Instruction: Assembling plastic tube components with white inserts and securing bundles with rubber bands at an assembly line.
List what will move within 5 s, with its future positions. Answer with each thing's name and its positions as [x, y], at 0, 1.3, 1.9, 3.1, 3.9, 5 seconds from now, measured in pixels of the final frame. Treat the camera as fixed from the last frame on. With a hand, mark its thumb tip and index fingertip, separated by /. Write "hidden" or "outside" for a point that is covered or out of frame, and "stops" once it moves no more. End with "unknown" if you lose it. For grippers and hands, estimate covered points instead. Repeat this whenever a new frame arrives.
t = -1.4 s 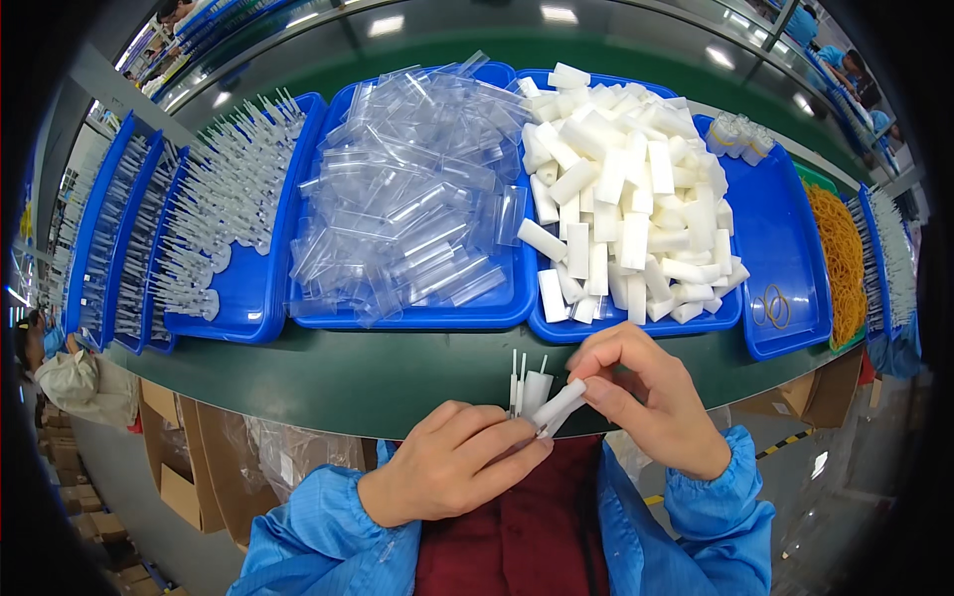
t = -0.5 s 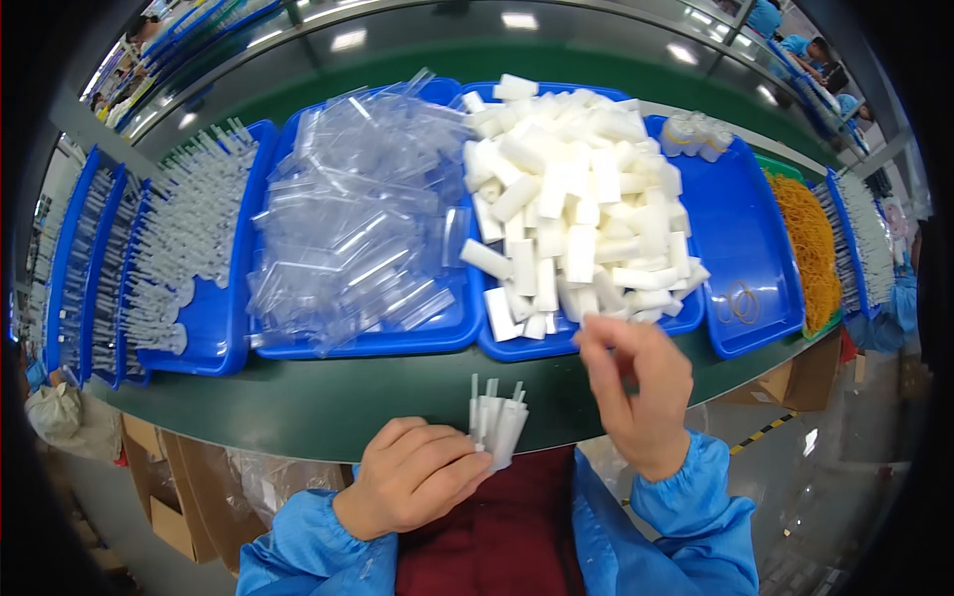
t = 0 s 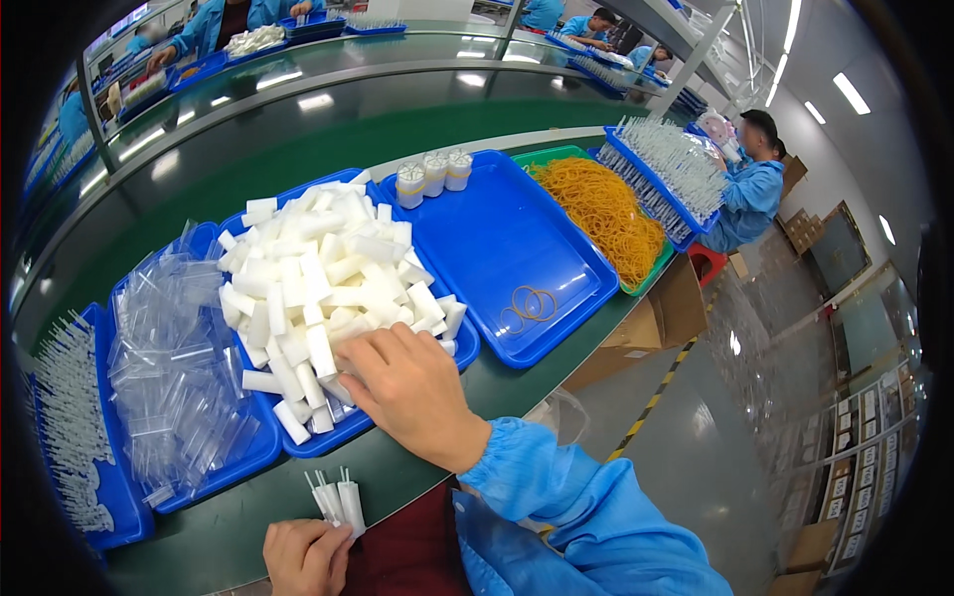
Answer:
bunch of white plastic stems: [338, 507] [315, 481] [327, 497] [335, 515] [334, 501] [347, 502]
white foam insert: hidden hidden [373, 458] [343, 515] hidden hidden
white foam insert: hidden hidden hidden [330, 399] [357, 385] [340, 445]
left hand: [344, 539]/[343, 532] [353, 516]/[340, 506] [350, 551]/[350, 519] [350, 549]/[332, 536] [347, 545]/[344, 525] [357, 554]/[366, 525]
right hand: [350, 380]/[349, 353] [385, 448]/[352, 433] [381, 443]/[354, 429] [349, 515]/[330, 485] [375, 389]/[357, 359] [358, 440]/[329, 411]

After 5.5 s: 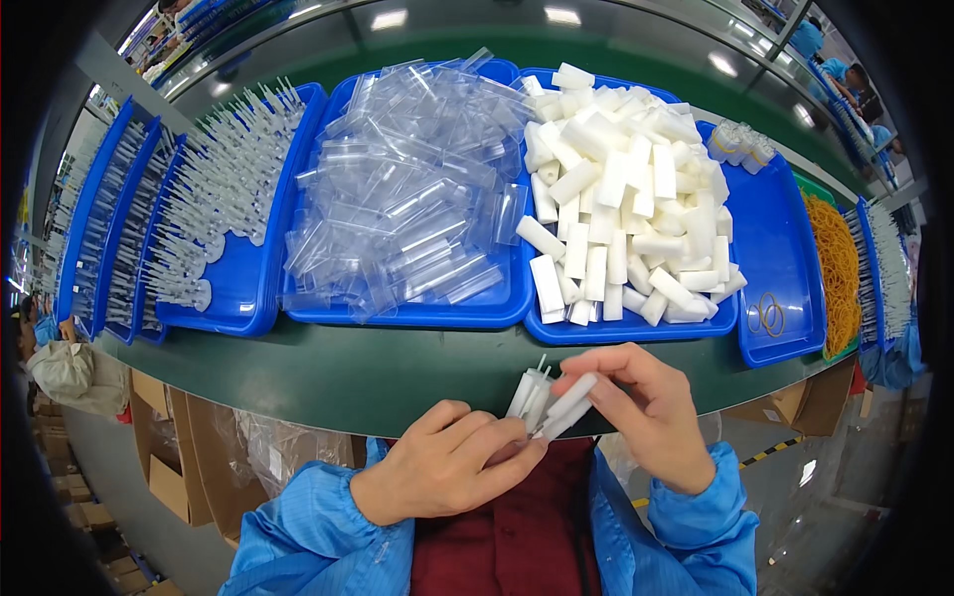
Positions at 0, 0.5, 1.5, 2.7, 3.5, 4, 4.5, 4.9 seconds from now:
bunch of white plastic stems: [540, 405] [540, 411] [531, 394] [458, 387] [492, 385] [500, 394] [493, 392] [502, 393]
white foam insert: [569, 402] [549, 423] hidden hidden hidden hidden hidden hidden
clear plastic sleeve: hidden hidden hidden hidden [570, 368] [549, 387] [552, 396] [540, 400]
left hand: [506, 457]/[536, 441] [497, 456]/[518, 438] [512, 445]/[514, 401] [457, 423]/[458, 386] [489, 418]/[494, 379] [496, 423]/[502, 390] [499, 426]/[499, 387] [481, 437]/[500, 385]
right hand: [591, 382]/[569, 365] [567, 420]/[559, 392] [562, 405]/[563, 381] [466, 305]/[435, 273] [551, 380]/[587, 327] [526, 396]/[561, 362] [534, 408]/[561, 361] [549, 410]/[570, 367]

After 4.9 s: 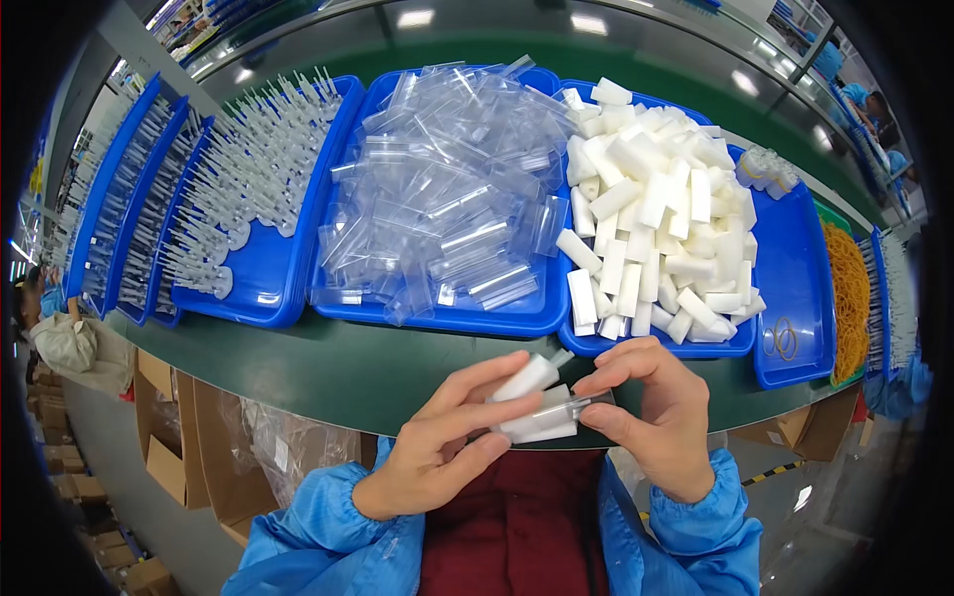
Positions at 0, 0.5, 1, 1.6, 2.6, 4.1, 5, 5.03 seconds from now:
bunch of white plastic stems: [532, 401] [516, 404] [490, 391] [510, 381] [513, 399] [475, 387] [500, 389] [500, 391]
clear plastic sleeve: [569, 410] [517, 415] hidden hidden hidden hidden hidden hidden
clear plastic sleeve: hidden hidden hidden [586, 358] [566, 417] hidden hidden hidden
clear plastic sleeve: hidden hidden hidden [516, 303] [516, 303] [512, 302] [556, 390] [558, 394]
left hand: [507, 443]/[533, 394] [495, 444]/[497, 387] [477, 424]/[489, 378] [506, 416]/[512, 379] [518, 424]/[525, 396] [461, 425]/[461, 375] [500, 419]/[503, 388] [501, 422]/[506, 390]
right hand: [576, 420]/[601, 380] [540, 440]/[562, 398] [507, 268]/[485, 231] [567, 372]/[604, 309] [551, 413]/[586, 394] [536, 330]/[522, 293] [543, 406]/[582, 361] [543, 408]/[583, 365]

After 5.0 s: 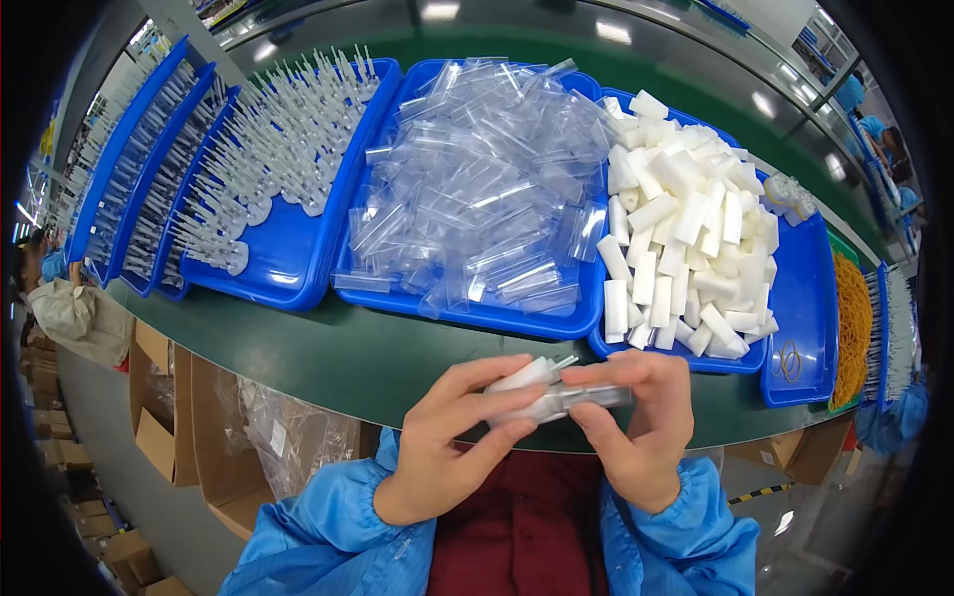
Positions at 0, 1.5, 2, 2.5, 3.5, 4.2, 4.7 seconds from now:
bunch of white plastic stems: [526, 392] [508, 391] [508, 390] [524, 387] [531, 396] [546, 397] [563, 402]
clear plastic sleeve: hidden hidden [557, 287] [598, 379] [593, 404] [569, 406] [577, 416]
left hand: [525, 422]/[534, 391] [493, 431]/[505, 387] [499, 420]/[504, 381] [520, 419]/[527, 384] [529, 427]/[535, 394] [535, 430]/[548, 384] [563, 464]/[547, 369]
right hand: [570, 411]/[613, 370] [559, 368]/[552, 333] [565, 308]/[573, 256] [574, 392]/[617, 340] [572, 411]/[617, 377] [552, 421]/[573, 379] [547, 428]/[583, 366]

